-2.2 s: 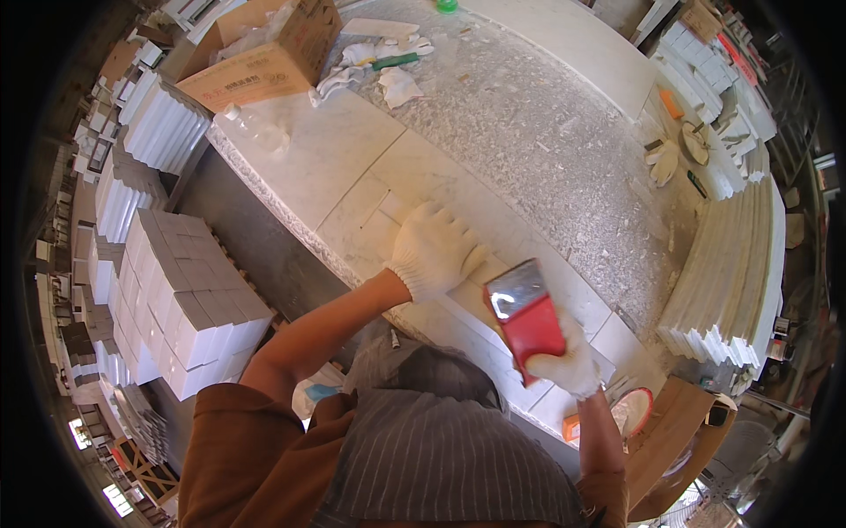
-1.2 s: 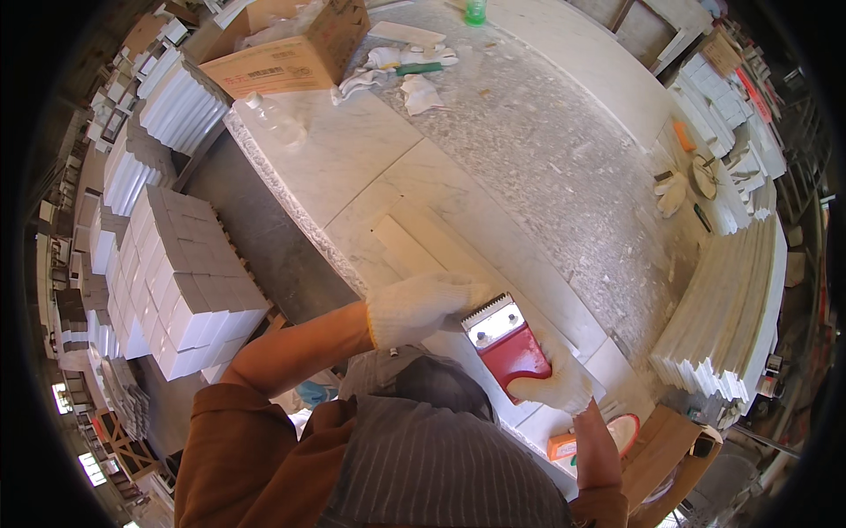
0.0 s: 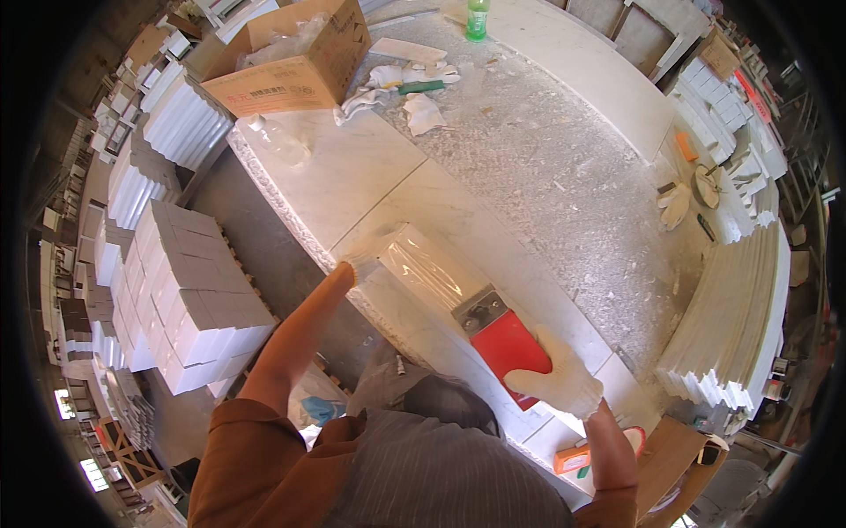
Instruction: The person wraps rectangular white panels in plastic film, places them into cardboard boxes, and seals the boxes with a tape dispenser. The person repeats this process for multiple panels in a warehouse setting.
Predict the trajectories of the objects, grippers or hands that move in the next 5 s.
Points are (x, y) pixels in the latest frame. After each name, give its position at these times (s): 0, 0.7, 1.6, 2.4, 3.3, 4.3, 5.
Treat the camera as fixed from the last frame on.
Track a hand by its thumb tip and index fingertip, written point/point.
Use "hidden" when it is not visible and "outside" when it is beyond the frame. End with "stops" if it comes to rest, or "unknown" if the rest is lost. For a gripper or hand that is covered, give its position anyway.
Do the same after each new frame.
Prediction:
red tape dispenser: (504, 343) (503, 343) (616, 444) (612, 402) stops
long white cardboard box: (456, 323) (465, 319) (514, 353) (505, 347) (489, 335) (476, 344) (467, 344)
left hand: (403, 233)/(397, 236) (399, 291)/(424, 217) (545, 418)/(584, 377) (574, 426)/(574, 419) (409, 190)/(409, 198) (411, 256)/(402, 271) (419, 262)/(416, 277)
right hand: (509, 374)/(512, 348) (507, 373)/(509, 338) (621, 466)/(624, 447) (597, 408)/(605, 409) (597, 392)/(610, 379) (580, 400)/(561, 400) (553, 388)/(537, 384)

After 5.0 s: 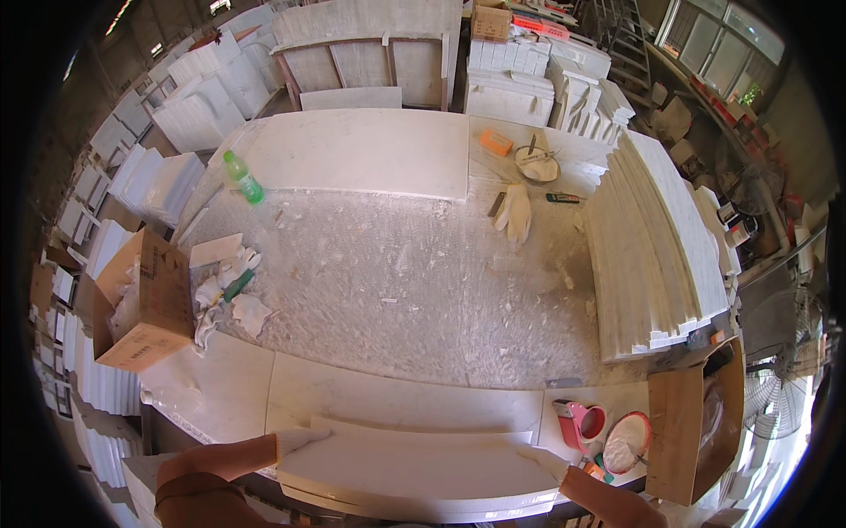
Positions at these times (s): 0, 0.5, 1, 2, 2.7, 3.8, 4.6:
red tape dispenser: (579, 424) (579, 424) (579, 424) (579, 424) (579, 424) (580, 412) (417, 487)
long white cardboard box: (414, 470) (403, 455) (385, 453) (400, 475) (378, 461) (402, 475) (376, 464)
left hand: (330, 434)/(339, 443) (285, 413)/(296, 409) (263, 430)/(262, 407) (317, 433)/(305, 426) (338, 422)/(324, 409) (342, 428)/(338, 425) (345, 432)/(338, 422)
right hand: (518, 450)/(504, 454) (527, 444)/(525, 433) (515, 495)/(523, 475) (514, 471)/(513, 455) (394, 483)/(399, 443) (566, 434)/(591, 411) (430, 514)/(421, 473)

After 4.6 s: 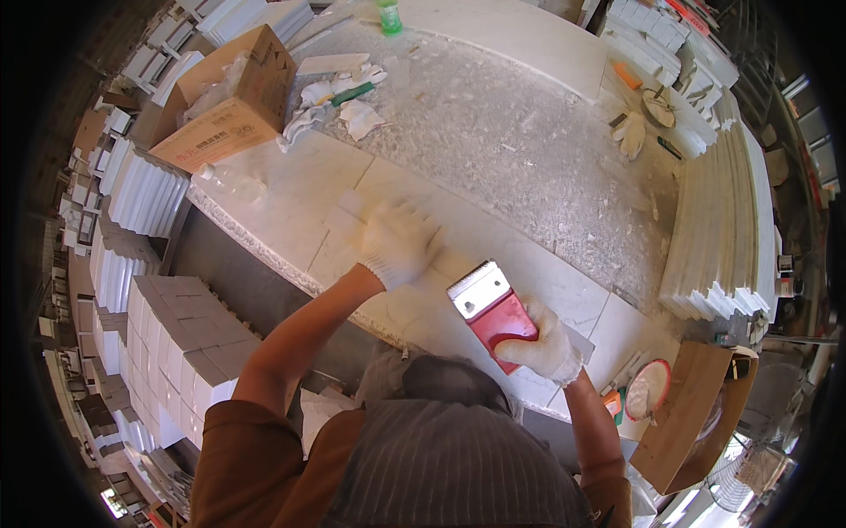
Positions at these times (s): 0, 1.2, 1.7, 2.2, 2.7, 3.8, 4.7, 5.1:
red tape dispenser: (496, 317) (465, 293) (444, 280) (449, 276) (445, 279) (613, 391) (622, 349) (608, 361)
long white cardboard box: (449, 288) (420, 278) (429, 288) (428, 275) (416, 272) (481, 304) (487, 307) (460, 294)
left hand: (433, 241)/(429, 229) (393, 229)/(399, 238) (338, 205)/(343, 210) (352, 225)/(346, 198) (337, 253)/(337, 182) (528, 371)/(566, 318) (576, 386)/(581, 367) (407, 208)/(389, 179)
right hand: (503, 350)/(505, 302) (480, 341)/(479, 293) (455, 310)/(464, 280) (457, 306)/(466, 282) (452, 303)/(458, 276) (622, 418)/(623, 401) (599, 357)/(609, 353) (577, 347)/(588, 325)

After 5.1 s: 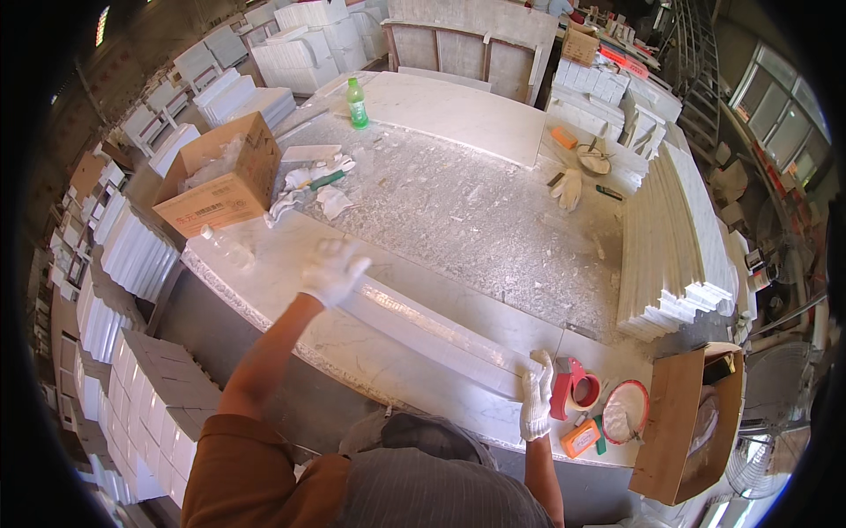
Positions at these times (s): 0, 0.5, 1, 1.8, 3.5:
long white cardboard box: (420, 337) (416, 334) (391, 363) (403, 371) (196, 383)
left hand: (373, 266)/(359, 245) (335, 256)/(346, 271) (304, 291)/(324, 297) (347, 300)/(355, 312) (165, 428)/(180, 430)
right hand: (535, 375)/(544, 356) (556, 374)/(541, 362) (531, 397)/(508, 386) (507, 383)/(488, 385) (212, 315)/(218, 323)

